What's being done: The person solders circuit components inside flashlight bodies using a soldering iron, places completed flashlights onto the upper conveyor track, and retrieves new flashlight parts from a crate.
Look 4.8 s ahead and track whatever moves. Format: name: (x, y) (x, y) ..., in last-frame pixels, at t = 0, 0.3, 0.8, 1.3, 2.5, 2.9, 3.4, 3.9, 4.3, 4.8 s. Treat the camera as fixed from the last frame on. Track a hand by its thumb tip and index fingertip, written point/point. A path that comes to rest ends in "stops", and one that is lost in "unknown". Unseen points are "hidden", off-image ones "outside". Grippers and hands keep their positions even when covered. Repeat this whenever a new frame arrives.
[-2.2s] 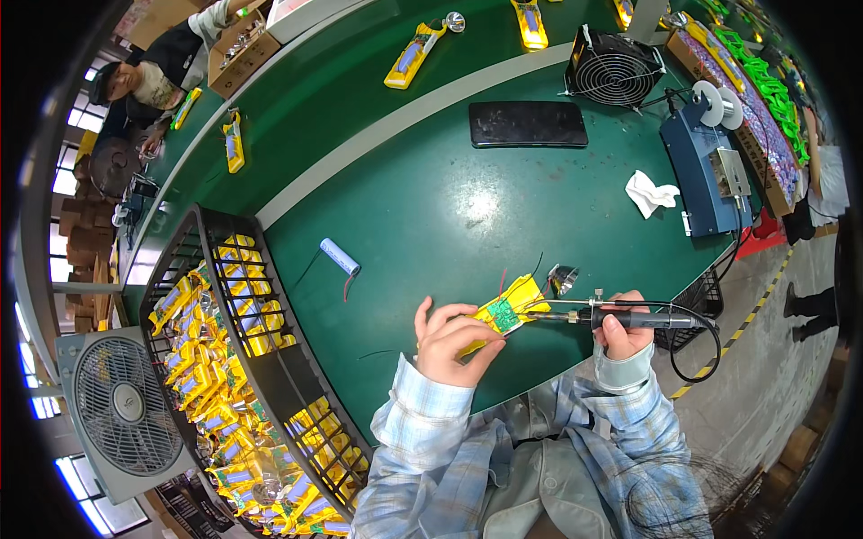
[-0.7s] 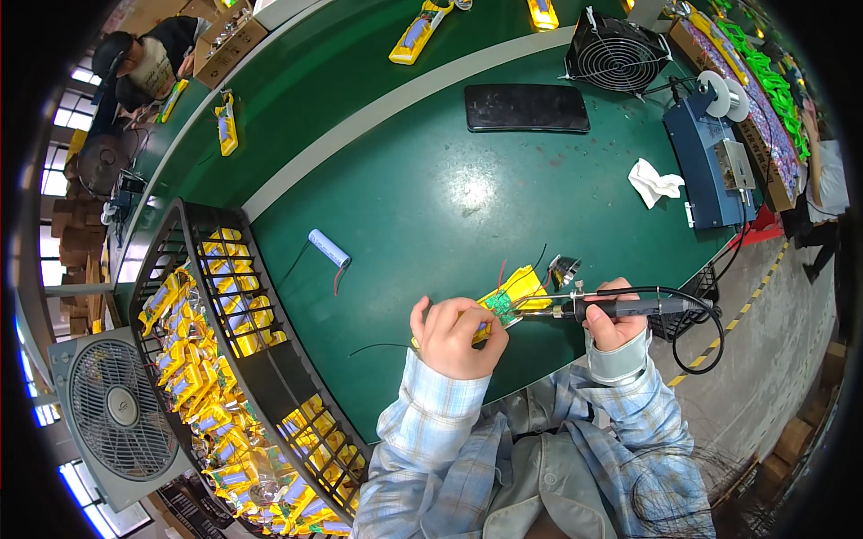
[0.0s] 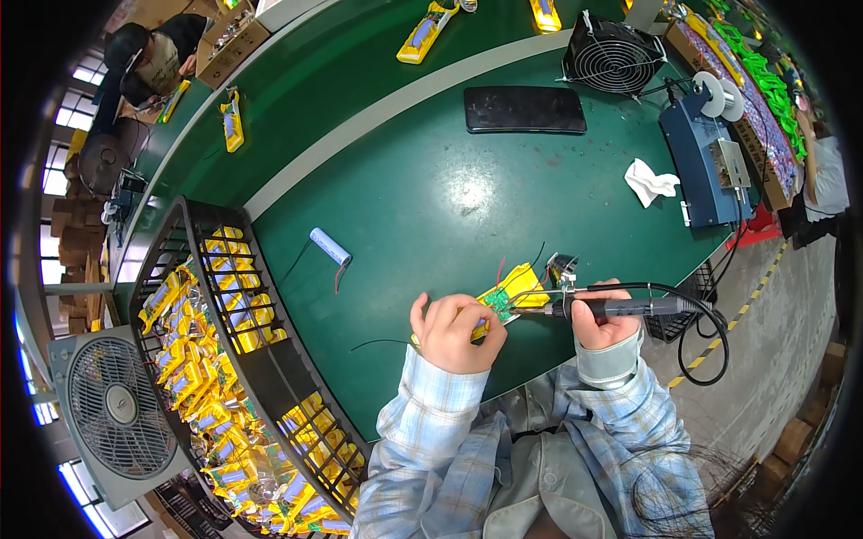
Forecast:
black soldering iron: (607, 307) (609, 304) (647, 323) (641, 322) (616, 300) stops
left hand: (488, 318)/(486, 320) (488, 314)/(485, 317) (480, 334)/(465, 345) (439, 330)/(436, 322) (492, 314)/(484, 323) stops
right hand: (570, 308)/(577, 297) (566, 308)/(572, 295) (627, 312)/(626, 306) (622, 311)/(621, 309) (595, 294)/(595, 291) (591, 289)/(590, 291) (586, 289)/(586, 289) (589, 289)/(588, 290) (581, 293)/(583, 289) (591, 287)/(589, 289)

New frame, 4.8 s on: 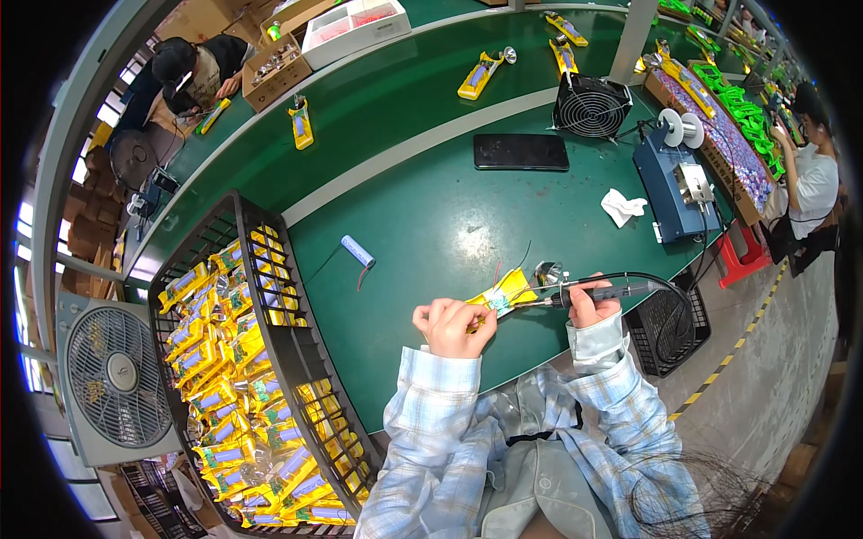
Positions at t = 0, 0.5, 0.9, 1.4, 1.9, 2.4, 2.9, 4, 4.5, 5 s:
black soldering iron: (593, 294) (589, 293) (586, 298) (606, 294) (600, 291) (588, 291) (588, 292) (610, 289) (627, 252) (609, 251)
yellow flashlight body: (489, 302) (488, 302) (489, 303) (493, 306) (494, 306) (492, 305) (492, 305) (495, 308) (487, 306) (412, 91)
left hand: (490, 313)/(483, 319) (490, 314)/(483, 318) (492, 316)/(484, 319) (490, 313)/(482, 316) (489, 313)/(481, 316) (490, 313)/(482, 317) (490, 313)/(482, 316) (488, 310)/(480, 315) (478, 325)/(464, 298) (426, 117)/(400, 111)
right hand: (572, 288)/(571, 291) (567, 291)/(569, 292) (560, 295)/(562, 296) (589, 286)/(588, 289) (578, 286)/(579, 287) (567, 287)/(566, 288) (568, 287)/(570, 289) (586, 282)/(587, 284) (619, 243)/(621, 242) (603, 243)/(602, 249)

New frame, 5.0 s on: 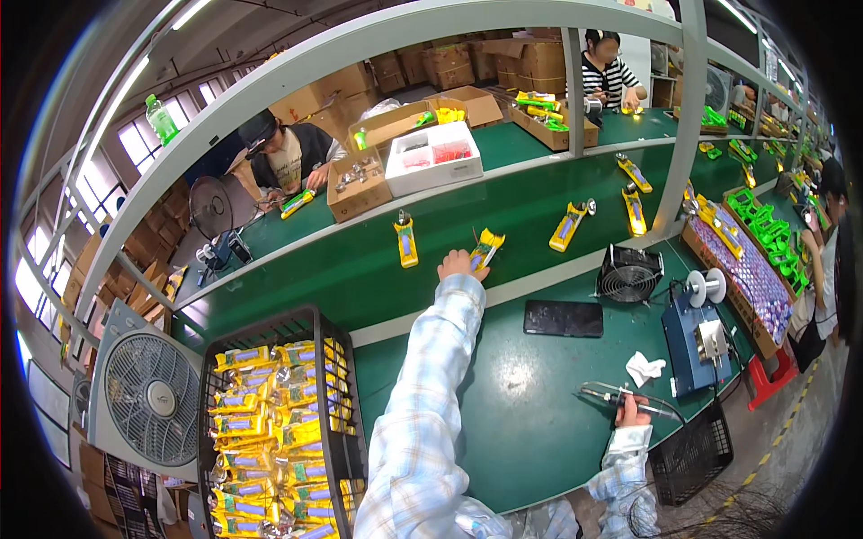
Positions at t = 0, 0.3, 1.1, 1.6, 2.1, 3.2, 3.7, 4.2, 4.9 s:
black soldering iron: (631, 402) (630, 411) (630, 392) (631, 417) (608, 433) (589, 442) (587, 441) (585, 441) (603, 435)
yellow flashlight body: (406, 243) (406, 243) (471, 353) (500, 444) (507, 440) stops
left hand: (488, 271)/(467, 261) (445, 240)/(416, 238) (466, 391)/(452, 365) (472, 451)/(473, 429) (504, 435)/(501, 429) (504, 439)/(498, 439) unknown
right hand: (626, 394)/(625, 399) (627, 404)/(628, 404) (625, 388)/(627, 385) (627, 411)/(625, 408) (600, 428)/(602, 423) (576, 438)/(581, 440) (571, 437)/(573, 439) (565, 434)/(569, 436) (594, 426)/(593, 428)

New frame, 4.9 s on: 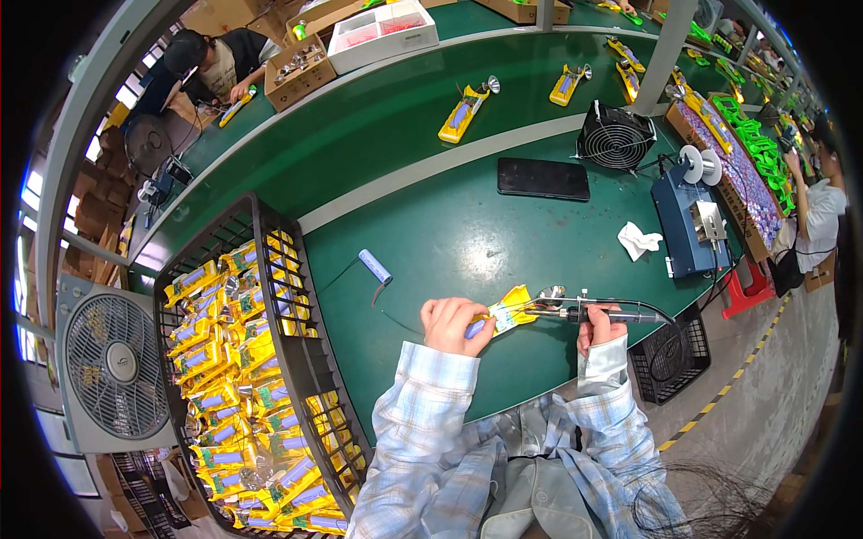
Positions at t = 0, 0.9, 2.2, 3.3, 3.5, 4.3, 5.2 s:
black soldering iron: (601, 315) (606, 316) (597, 308) (594, 308) (593, 316) (603, 308) (614, 261)
yellow flashlight body: (492, 319) (484, 324) (491, 322) (491, 321) (492, 321) (494, 319) (467, 275)
left hand: (490, 321)/(480, 318) (444, 323)/(442, 318) (491, 326)/(484, 331) (493, 328)/(485, 331) (493, 328)/(485, 331) (492, 324)/(483, 329) (468, 297)/(449, 272)
right hand: (591, 304)/(589, 306) (597, 304)/(595, 304) (579, 301)/(581, 304) (576, 303)/(577, 304) (575, 309)/(576, 311) (590, 296)/(589, 301) (610, 260)/(611, 255)

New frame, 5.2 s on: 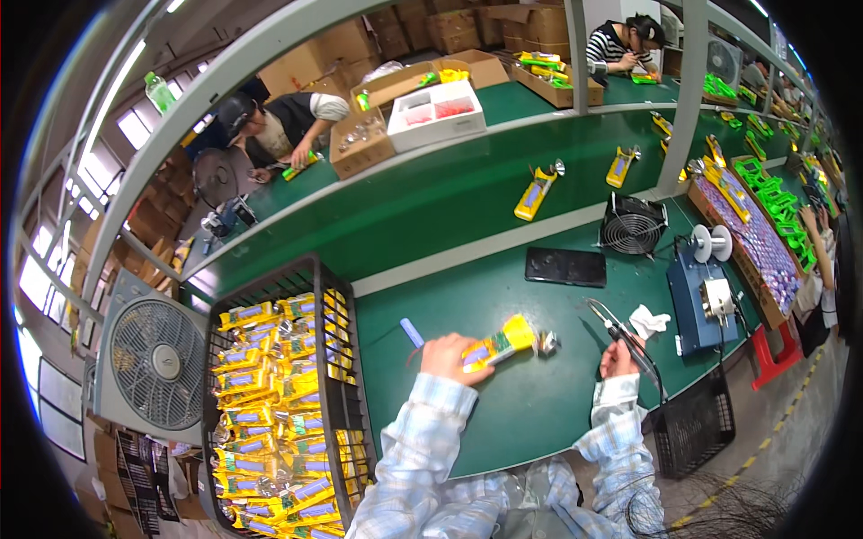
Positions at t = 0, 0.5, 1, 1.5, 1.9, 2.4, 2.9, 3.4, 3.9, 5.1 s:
black soldering iron: (626, 341) (618, 347) (617, 342) (619, 328) (615, 318) (615, 317) (617, 314) (618, 317) (627, 346) (637, 406)
yellow flashlight body: (491, 349) (452, 214) (477, 212) stops
yellow flashlight body: hidden hidden hidden hidden hidden hidden (256, 448) (248, 433) (468, 396) (535, 391)
left hand: (489, 367)/(476, 345) (457, 235)/(437, 220) (482, 232)/(464, 210) (301, 291)/(295, 286) (309, 401)/(296, 364) (300, 390)/(289, 355) (253, 463)/(248, 438) (251, 451)/(255, 438) (459, 403)/(484, 399) (520, 390)/(523, 382)
right hand: (622, 340)/(624, 335) (611, 343)/(614, 338) (610, 338)/(612, 335) (614, 325)/(617, 324) (615, 319)/(618, 316) (616, 318)/(619, 317) (622, 314)/(624, 314) (621, 317)/(622, 317) (636, 344)/(629, 340) (637, 396)/(625, 392)

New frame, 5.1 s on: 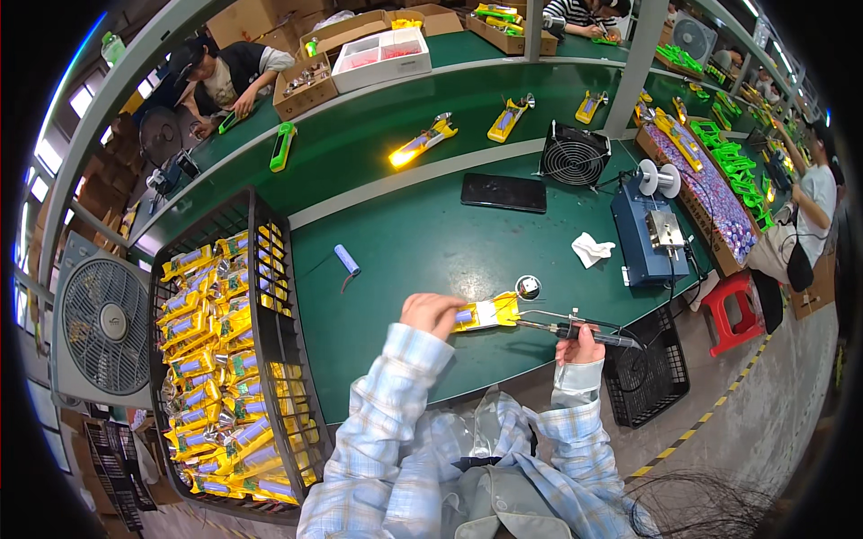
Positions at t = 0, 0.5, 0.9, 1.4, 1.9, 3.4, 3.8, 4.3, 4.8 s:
black soldering iron: (585, 334) (583, 333) (581, 335) (586, 334) (578, 336) (564, 330) (586, 332) (584, 343) (586, 342)
left hand: (459, 314)/(462, 307) (481, 321)/(477, 317) (475, 327)/(471, 323) (476, 327)/(474, 321) (478, 325)/(475, 322) (477, 324)/(474, 323) (477, 324)/(473, 321) (470, 343)/(460, 339) (461, 355)/(452, 352)
right hand: (585, 324)/(572, 320) (580, 323)/(567, 321) (573, 325)/(564, 323) (578, 326)/(577, 326) (567, 325)/(568, 328) (540, 321)/(543, 321) (574, 322)/(575, 322) (569, 331)/(572, 334) (573, 331)/(576, 333)

